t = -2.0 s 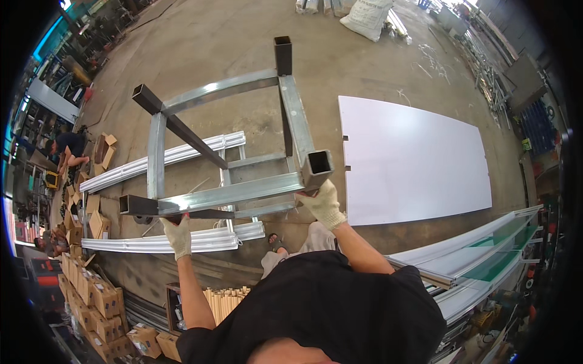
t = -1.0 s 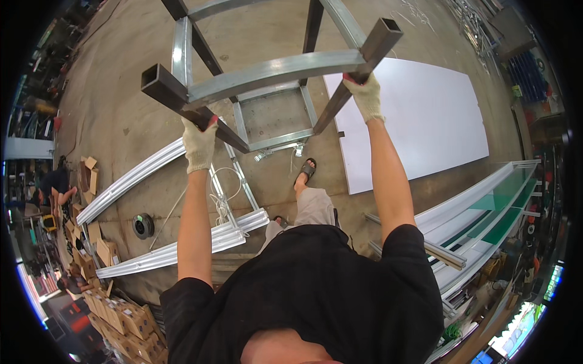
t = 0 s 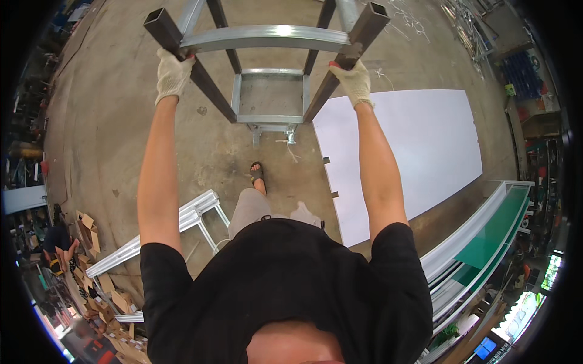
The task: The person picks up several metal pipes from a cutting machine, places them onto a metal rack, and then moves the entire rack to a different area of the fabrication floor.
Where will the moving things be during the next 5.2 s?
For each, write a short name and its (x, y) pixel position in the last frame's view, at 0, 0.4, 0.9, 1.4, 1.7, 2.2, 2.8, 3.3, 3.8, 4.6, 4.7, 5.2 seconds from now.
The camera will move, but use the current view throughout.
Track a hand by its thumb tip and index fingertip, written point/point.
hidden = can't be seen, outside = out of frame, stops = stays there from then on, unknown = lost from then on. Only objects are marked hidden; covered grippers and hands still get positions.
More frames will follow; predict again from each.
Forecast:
welded square-tube metal rack: (269, 59) (256, 33) (257, 72) (260, 130) (268, 140) (293, 112) (335, 61) (365, 17) outside outside outside outside
left hand: (190, 59)/(168, 55) (195, 24)/(176, 22) (203, 54)/(187, 49) (223, 104)/(212, 95) (236, 120)/(227, 111) (256, 99)/(247, 87) (335, 59)/(339, 48) (365, 7)/outside outside outside outside outside
right hand: (329, 66)/(340, 61) (310, 45)/(322, 42) (302, 91)/(314, 91) (287, 161)/(298, 162) (292, 169)/(299, 169) (317, 138)/(325, 139) (305, 164)/(303, 167) (319, 138)/(316, 138) (400, 106)/(399, 106) (399, 46)/(398, 46) (399, 34)/(398, 35) outside

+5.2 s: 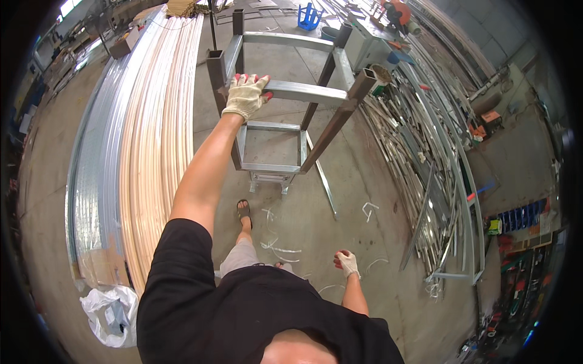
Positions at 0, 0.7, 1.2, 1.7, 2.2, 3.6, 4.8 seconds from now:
welded square-tube metal rack: (281, 105) (288, 39) (291, 17) (294, 3) outside outside outside
left hand: (269, 96)/(265, 77) (283, 31)/(280, 21) (288, 12)/(286, 4) outside outside outside outside
right hand: (337, 254)/(337, 252) (301, 224)/(302, 227) (336, 113)/(336, 116) (314, 110)/(313, 114) (305, 77)/(304, 81) (312, 39)/(312, 42) outside

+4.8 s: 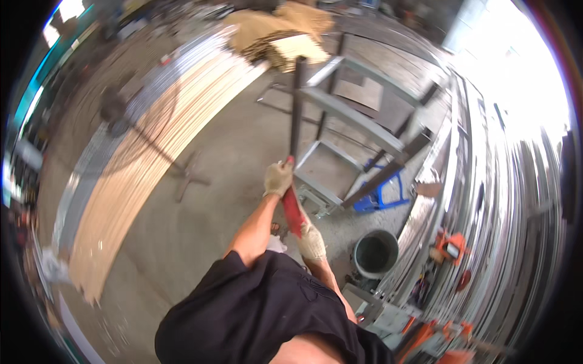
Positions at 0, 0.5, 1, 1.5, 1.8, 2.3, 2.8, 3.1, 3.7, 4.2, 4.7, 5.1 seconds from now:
pair of red and white work gloves: (296, 217) (329, 193) (337, 231) (342, 249) (364, 272) (364, 275) (368, 290) (350, 314) (357, 313) (374, 312) (383, 321) (383, 321)
worn brown notebook: (434, 234) (434, 234) (434, 234) (434, 234) (434, 234) (434, 234) (434, 234) (434, 234) (434, 234) (434, 234) (436, 236) (452, 237)
left hand: (295, 160)/(290, 173) (324, 167)/(312, 180) (341, 230)/(346, 231) (334, 242)/(336, 247) (346, 241)/(350, 237) (367, 255)/(366, 253) (375, 291)/(367, 291) (381, 267)/(373, 264) (383, 236)/(378, 236) (403, 234)/(399, 237) (409, 232)/(406, 235) (420, 236)/(417, 239)
right hand: (304, 221)/(300, 212) (312, 209)/(321, 205) (346, 228)/(339, 228) (367, 248)/(357, 251) (378, 271)/(365, 272) (362, 290)/(349, 289) (351, 279)/(352, 285) (349, 321)/(348, 323) (369, 310)/(360, 306) (375, 318)/(370, 319) (409, 279)/(406, 281) (399, 278)/(403, 277)

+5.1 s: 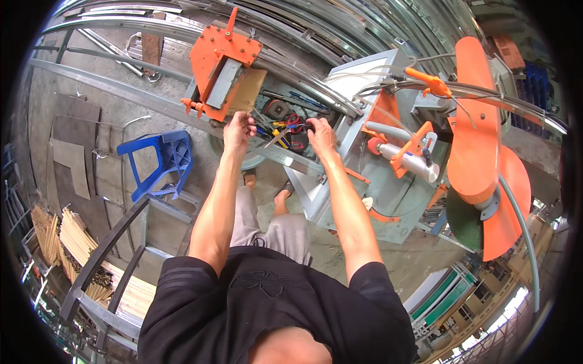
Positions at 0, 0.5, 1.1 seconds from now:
worn brown notebook: (248, 91) (278, 89) (244, 91)
slim steel caliper: (284, 133) (292, 134) (301, 126)
left hand: (244, 110)/(249, 115) (235, 86)/(240, 90) (179, 126)/(186, 141)
right hand: (310, 129)/(310, 120) (298, 121)/(303, 113) (296, 115)/(300, 120)

